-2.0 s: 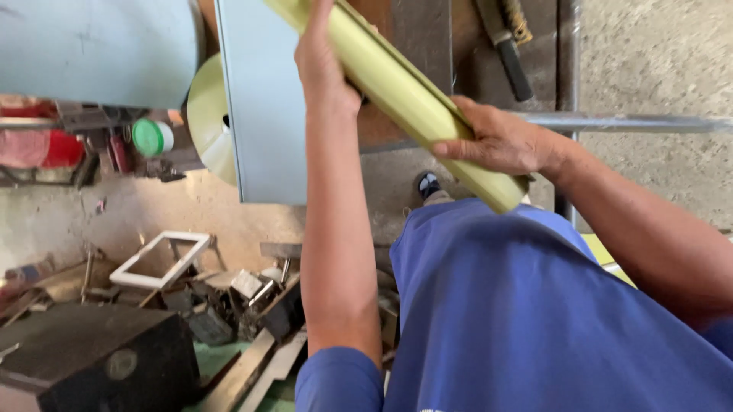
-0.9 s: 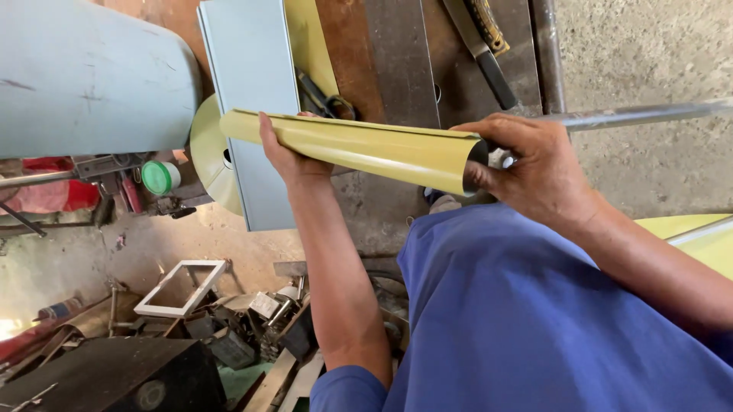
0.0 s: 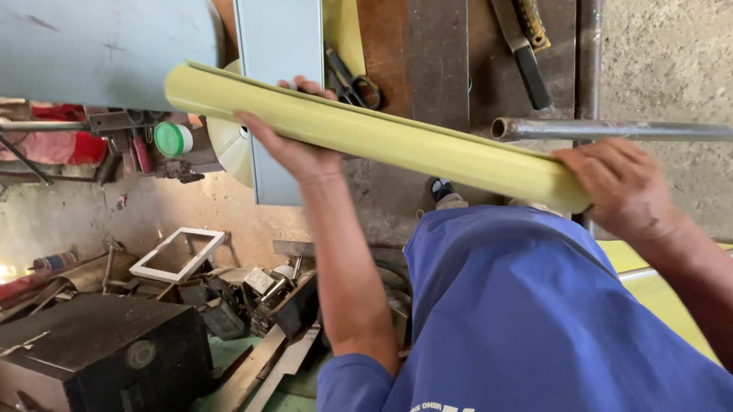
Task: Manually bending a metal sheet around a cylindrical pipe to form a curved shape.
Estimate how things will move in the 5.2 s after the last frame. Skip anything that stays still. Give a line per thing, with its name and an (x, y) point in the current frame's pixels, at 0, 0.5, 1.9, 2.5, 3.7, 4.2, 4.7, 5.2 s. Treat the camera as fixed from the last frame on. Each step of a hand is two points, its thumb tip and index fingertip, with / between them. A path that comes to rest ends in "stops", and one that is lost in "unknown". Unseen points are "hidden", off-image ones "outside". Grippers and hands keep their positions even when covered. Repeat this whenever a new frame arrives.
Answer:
rolled yellow sheet-metal tube: (372, 136) (394, 110) (444, 204) (396, 79) (403, 48) (403, 48) hidden hidden
yellow metal sheet with pale blue back and folded edges: (282, 57) (282, 57) (282, 57) (282, 57) (270, 73) (302, 63) (468, 54) outside
left hand: (239, 118)/(279, 89) (421, 142)/(397, 99) (461, 231)/(405, 180) (364, 135)/(353, 135) (259, 132)/(253, 141) (298, 110)/(297, 107) (439, 119)/(430, 108) outside
right hand: (570, 181)/(560, 156) (464, 202)/(474, 127) (423, 196)/(414, 172) (371, 120)/(402, 82) (306, 152)/(322, 148) (372, 165)/(379, 155) (522, 209)/(513, 158) outside

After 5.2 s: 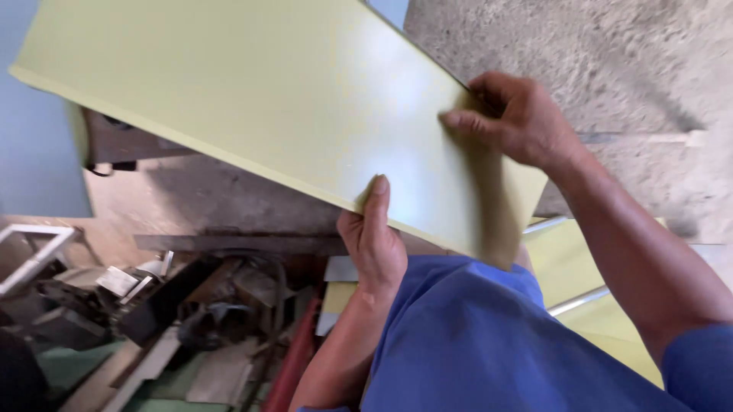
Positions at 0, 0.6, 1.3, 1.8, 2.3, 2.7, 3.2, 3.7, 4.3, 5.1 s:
yellow metal sheet with pale blue back and folded edges: (292, 103) (479, 5) (501, 41) (524, 85) (491, 98) (484, 97) (453, 118) (491, 100) (465, 118) (488, 114)
left hand: (373, 183)/(384, 169) (455, 89)/(474, 82) (524, 134)/(519, 124) (507, 162)/(503, 156) (452, 140)/(454, 128) (430, 139)/(440, 127) (437, 135)/(442, 125) (474, 139)/(474, 131) (504, 135)/(514, 127) (528, 141)/(529, 127)
right hand: (441, 127)/(461, 83) outside/(616, 5) (526, 12)/outside (527, 67)/(534, 55) (499, 75)/(505, 63) (488, 66)/(502, 59) (447, 111)/(434, 98) (487, 83)/(488, 68) (450, 112)/(442, 107) (487, 84)/(491, 88)

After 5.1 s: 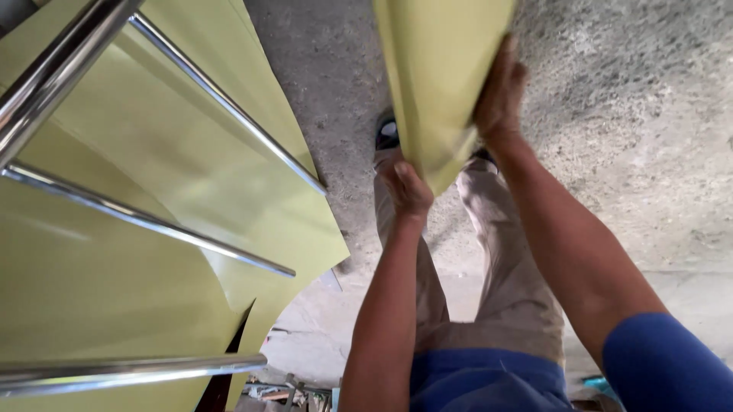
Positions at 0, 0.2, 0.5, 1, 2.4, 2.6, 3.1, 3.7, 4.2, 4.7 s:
yellow metal sheet with pale blue back and folded edges: (441, 74) (437, 67) (466, 77) (443, 6) outside (466, 3) outside outside (458, 14) (433, 2)
left hand: (401, 159)/(421, 146) (403, 167)/(422, 147) (403, 165)/(419, 161) (380, 78)/(408, 94) (405, 14)/(393, 34) (394, 1)/outside outside/(393, 18) outside/(394, 1) outside (384, 18)/(405, 58)
right hand: (489, 56)/(477, 66) (451, 39)/(436, 44) (516, 91)/(511, 102) (498, 13)/(478, 28) (509, 10)/(490, 56) (498, 66)/(498, 85) outside/(444, 26) outside/(474, 30) (511, 24)/(488, 73) (465, 20)/(434, 21)

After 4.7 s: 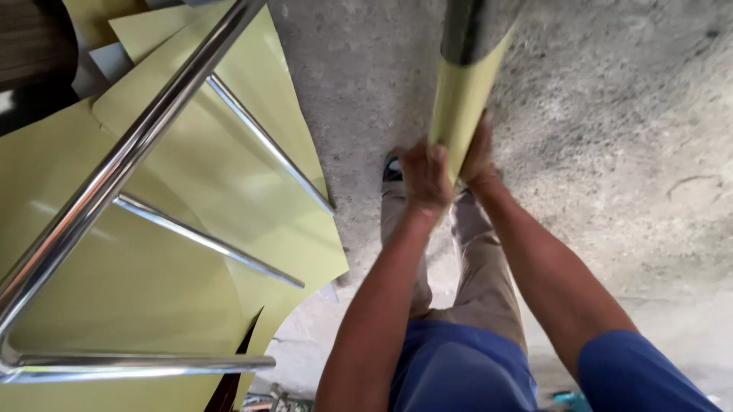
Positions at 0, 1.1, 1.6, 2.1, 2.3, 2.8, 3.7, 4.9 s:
yellow metal sheet with pale blue back and folded edges: (460, 114) (478, 119) (464, 163) (470, 117) (463, 141) (462, 106) (457, 126) (457, 118)
left hand: (438, 141)/(442, 151) (444, 154)/(447, 149) (428, 168)/(435, 162) (440, 180)/(435, 175) (433, 174)/(428, 164) (415, 132)/(424, 125) (410, 130)/(429, 133) (433, 125)/(434, 124)
right hand: (479, 120)/(455, 113) (501, 124)/(468, 116) (493, 159)/(484, 177) (469, 146)/(463, 124) (484, 154)/(474, 171) (492, 119)/(462, 132) (483, 128)/(460, 141) (475, 132)/(456, 154)

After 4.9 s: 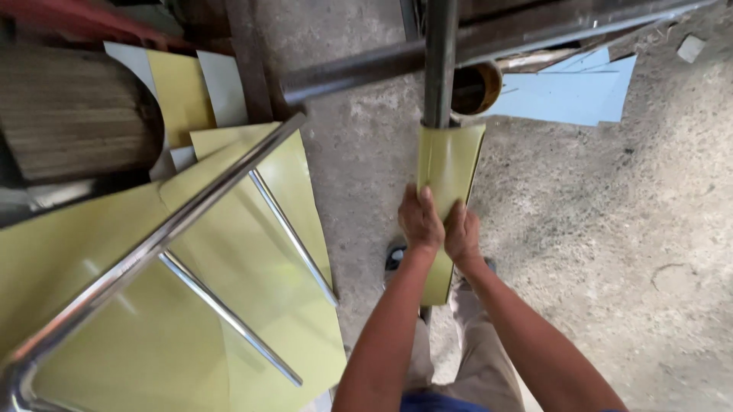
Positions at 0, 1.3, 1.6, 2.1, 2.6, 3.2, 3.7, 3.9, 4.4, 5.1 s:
yellow metal sheet with pale blue back and folded edges: (444, 195) (441, 202) (440, 215) (438, 208) (433, 205) (437, 214) (434, 207) (434, 213) (432, 213) (444, 222)
left hand: (427, 191)/(428, 197) (423, 202)/(433, 205) (413, 199)/(429, 203) (411, 192)/(432, 203) (406, 187)/(432, 196) (407, 152)/(431, 158) (412, 124)/(437, 128) (419, 125)/(421, 115) (417, 125)/(433, 122) (417, 195)/(427, 186)
right hand: (459, 207)/(448, 228) (458, 200)/(441, 213) (458, 210)/(441, 226) (451, 206)/(436, 217) (450, 206)/(434, 208) (467, 150)/(451, 139) (463, 138)/(451, 141) (462, 142)/(454, 137) (460, 143)/(444, 144) (437, 249)/(437, 240)

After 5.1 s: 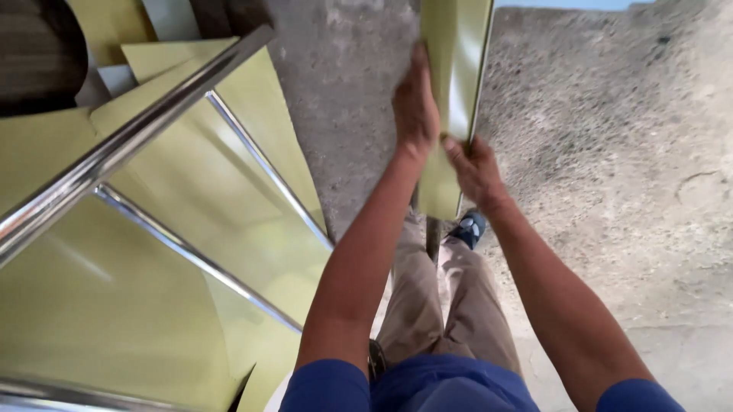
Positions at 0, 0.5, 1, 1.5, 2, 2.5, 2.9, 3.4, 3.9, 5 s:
yellow metal sheet with pale blue back and folded edges: (450, 109) (444, 116) (444, 117) (443, 129) (440, 106) (440, 108) (447, 115) (445, 114) (441, 85) (443, 54)
left hand: (415, 61)/(425, 63) (414, 130)/(433, 131) (426, 132)/(431, 124) (408, 126)/(430, 138) (405, 133)/(428, 139) (409, 136)/(431, 140) (409, 126)/(432, 141) (410, 134)/(428, 147) (405, 93)/(434, 109) (412, 21)/(436, 33)
right hand: (443, 147)/(441, 140) (459, 125)/(438, 123) (474, 115)/(447, 131) (481, 126)/(445, 114) (466, 122)/(442, 126) (472, 116)/(443, 115) (474, 121)/(444, 129) (483, 109)/(444, 108) (486, 56)/(444, 75) outside

